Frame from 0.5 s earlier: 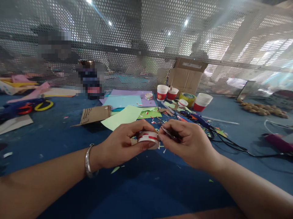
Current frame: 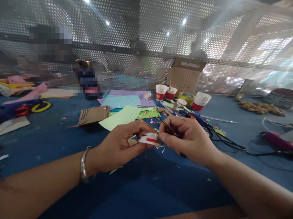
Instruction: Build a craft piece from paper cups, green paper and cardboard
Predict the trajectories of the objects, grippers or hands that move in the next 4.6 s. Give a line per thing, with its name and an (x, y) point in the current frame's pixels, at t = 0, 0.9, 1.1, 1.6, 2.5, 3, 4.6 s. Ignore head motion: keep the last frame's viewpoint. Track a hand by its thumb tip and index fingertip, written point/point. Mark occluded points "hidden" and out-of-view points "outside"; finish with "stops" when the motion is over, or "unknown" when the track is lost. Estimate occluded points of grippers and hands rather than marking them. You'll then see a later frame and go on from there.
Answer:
cut-down red and white paper cup base: (149, 139) (145, 131) (146, 132) (147, 135) (140, 125) (140, 131) hidden
small dark-handled scissors: (169, 128) (164, 130) (164, 131) (165, 133) (165, 127) (163, 128) (165, 135)
left hand: (152, 144)/(155, 138) (151, 135)/(148, 130) (152, 137)/(151, 131) (151, 140)/(151, 136) (147, 130)/(144, 125) (145, 136)/(144, 129) unknown
right hand: (157, 136)/(163, 140) (155, 136)/(161, 137) (155, 137)/(163, 139) (156, 136)/(166, 144) (160, 131)/(169, 134) (159, 133)/(167, 138) (156, 138)/(172, 146)

